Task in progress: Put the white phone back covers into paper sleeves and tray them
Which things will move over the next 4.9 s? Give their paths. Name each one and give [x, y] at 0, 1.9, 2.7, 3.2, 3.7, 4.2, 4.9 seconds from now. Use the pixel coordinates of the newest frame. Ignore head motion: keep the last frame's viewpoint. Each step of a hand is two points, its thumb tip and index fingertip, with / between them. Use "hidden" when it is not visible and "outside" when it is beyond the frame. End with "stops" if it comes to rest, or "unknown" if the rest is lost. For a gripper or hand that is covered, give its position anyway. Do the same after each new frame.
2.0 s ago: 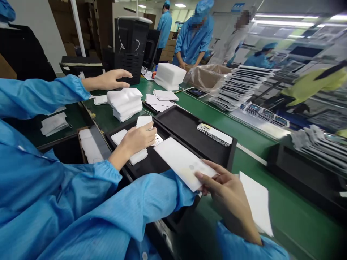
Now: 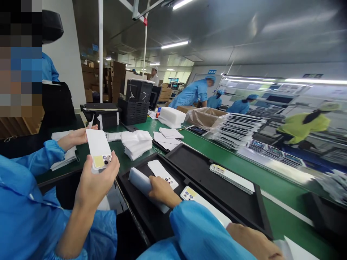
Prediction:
white phone back cover: [206, 206] [206, 206] [208, 205] [233, 206] [252, 198] [253, 225] outside
right hand: [154, 194]/[149, 187] [273, 231]/[262, 223] [218, 228]/[219, 205] [245, 229]/[258, 220] [264, 231]/[267, 228] outside/[335, 237] unknown

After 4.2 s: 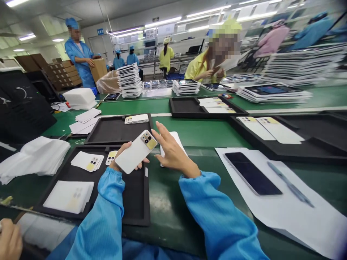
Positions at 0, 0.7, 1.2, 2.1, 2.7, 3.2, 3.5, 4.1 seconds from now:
white phone back cover: [136, 152] [191, 113] [201, 115] [168, 132] [156, 143] [152, 149] stops
white paper sleeve: [176, 143] [176, 143] [173, 142] [126, 127] [128, 136] [125, 137] [127, 138] [138, 137]
left hand: [133, 138]/[147, 152] [159, 150]/[156, 151] [171, 154]/[170, 157] [125, 133]/[128, 131] [130, 140]/[132, 140] [133, 140]/[135, 141] [135, 142]/[137, 143] [149, 144]/[150, 146]
right hand: [158, 154]/[149, 131] [192, 132]/[208, 109] [202, 130]/[216, 111] [176, 144]/[184, 127] [164, 151]/[165, 138] [160, 157]/[160, 145] [162, 156]/[162, 144] [158, 156]/[159, 144]

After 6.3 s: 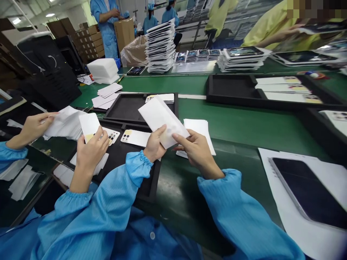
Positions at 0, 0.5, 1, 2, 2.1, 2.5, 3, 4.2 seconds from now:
white phone back cover: [164, 124] [200, 108] [242, 99] [283, 93] [259, 100] [225, 114] [213, 112] [195, 116]
white paper sleeve: [163, 122] [200, 106] [243, 96] [289, 91] [263, 98] [226, 113] [214, 110] [195, 114]
right hand: [174, 132]/[174, 131] [201, 120]/[206, 120] [234, 108]/[233, 115] [229, 110]/[232, 113] [225, 110]/[228, 113] [215, 121]/[216, 122] [200, 128]/[203, 131] [198, 126]/[196, 129]

